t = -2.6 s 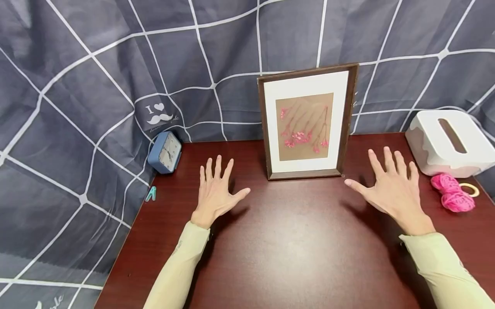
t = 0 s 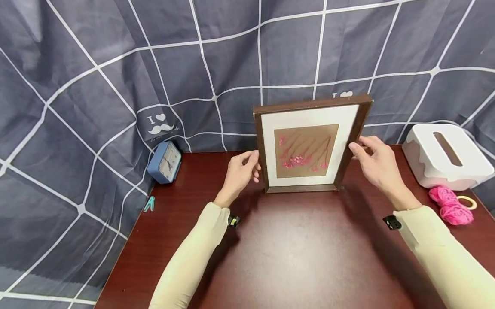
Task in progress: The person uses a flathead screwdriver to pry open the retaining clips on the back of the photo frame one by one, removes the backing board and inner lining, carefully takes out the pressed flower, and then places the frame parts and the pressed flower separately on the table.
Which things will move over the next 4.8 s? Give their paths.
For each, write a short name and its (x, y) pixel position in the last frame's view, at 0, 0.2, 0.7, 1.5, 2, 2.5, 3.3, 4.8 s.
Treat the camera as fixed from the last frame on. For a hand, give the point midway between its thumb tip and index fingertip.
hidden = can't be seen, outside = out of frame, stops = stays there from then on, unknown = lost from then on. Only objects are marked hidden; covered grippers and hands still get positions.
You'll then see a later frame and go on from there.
brown wooden photo frame: (306, 149) (307, 154) (318, 204) (303, 219) stops
left hand: (263, 153) (261, 157) (260, 197) (261, 224) stops
right hand: (354, 143) (358, 154) (362, 205) (352, 226) (347, 231) (346, 231) (351, 229) (455, 273)

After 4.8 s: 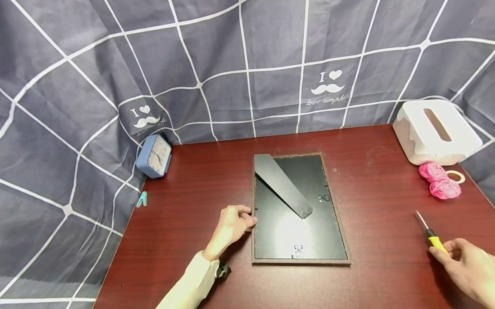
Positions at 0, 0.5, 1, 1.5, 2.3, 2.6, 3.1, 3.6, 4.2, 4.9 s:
yellow-handled flathead screwdriver: (435, 239) (379, 219) (311, 212) (287, 210) (281, 210) (281, 210) (282, 210) (279, 202) (277, 207) (277, 208)
right hand: (442, 248) (383, 226) (313, 217) (287, 214) (281, 211) (282, 211) (283, 211) (280, 203) (274, 210) (275, 210)

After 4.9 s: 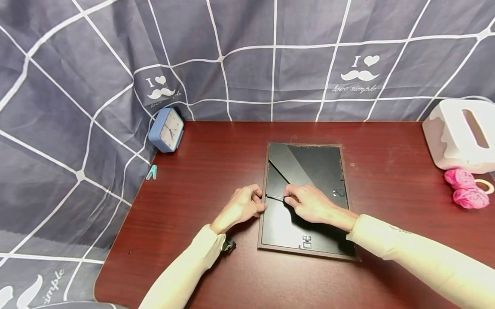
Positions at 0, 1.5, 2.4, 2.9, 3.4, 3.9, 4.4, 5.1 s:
brown wooden photo frame: (307, 197) (307, 197) (307, 197) (307, 197) (310, 198) (317, 200) stops
left hand: (268, 203) (268, 203) (268, 203) (267, 202) (270, 207) (277, 215) (272, 193) (275, 187)
right hand: (288, 201) (288, 201) (286, 201) (285, 200) (292, 196) (289, 190) (286, 195) (283, 193)

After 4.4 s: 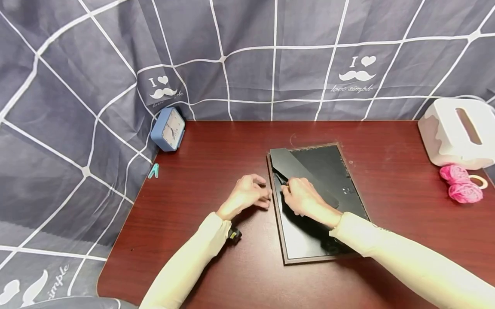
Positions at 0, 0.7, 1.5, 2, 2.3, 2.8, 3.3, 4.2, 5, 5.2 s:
brown wooden photo frame: (319, 198) (319, 198) (319, 198) (320, 202) (327, 206) (331, 203) stops
yellow-handled flathead screwdriver: (290, 189) (287, 189) (286, 189) (290, 191) (295, 200) (298, 208) (297, 208) (293, 210) (288, 210) (287, 208)
left hand: (273, 190) (276, 184) (271, 162) (272, 156) (268, 169) (268, 177) stops
right hand: (287, 192) (284, 190) (284, 191) (287, 194) (295, 202) (297, 209) (296, 209) (293, 210) (289, 216) (289, 215)

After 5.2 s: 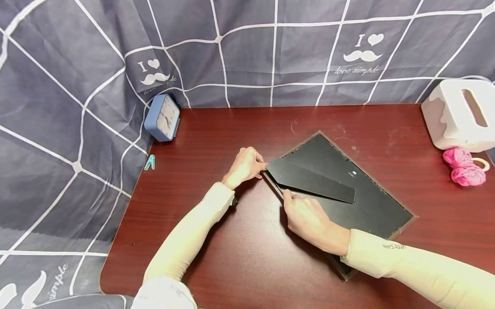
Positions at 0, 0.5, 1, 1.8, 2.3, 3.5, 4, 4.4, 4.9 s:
brown wooden photo frame: (336, 197) (338, 198) (339, 206) stops
yellow-handled flathead screwdriver: (291, 199) (306, 202) (315, 184) (304, 184) (304, 184) (303, 184) (303, 183) (302, 182) (306, 178)
left hand: (270, 167) (269, 181) (266, 196) (280, 181) stops
right hand: (293, 206) (308, 206) (313, 188) (305, 186) (307, 185) (305, 184) (304, 183) (304, 184) (305, 180)

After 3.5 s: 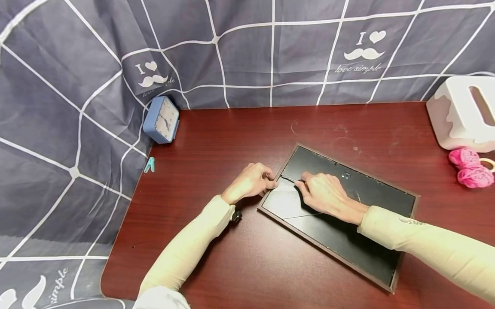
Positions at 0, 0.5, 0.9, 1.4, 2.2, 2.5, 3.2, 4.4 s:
brown wooden photo frame: (340, 211) (340, 211) (340, 211) (340, 211) (341, 217) (339, 221) (332, 206) (319, 184)
yellow-handled flathead screwdriver: (303, 185) (302, 185) (302, 184) (305, 180) (324, 189) (332, 190) (329, 188) (309, 206)
left hand: (279, 185) (279, 185) (279, 186) (279, 184) (297, 160) (311, 166) (283, 174) (275, 196)
right hand: (305, 186) (303, 185) (303, 186) (304, 182) (321, 189) (328, 190) (326, 189) (306, 208)

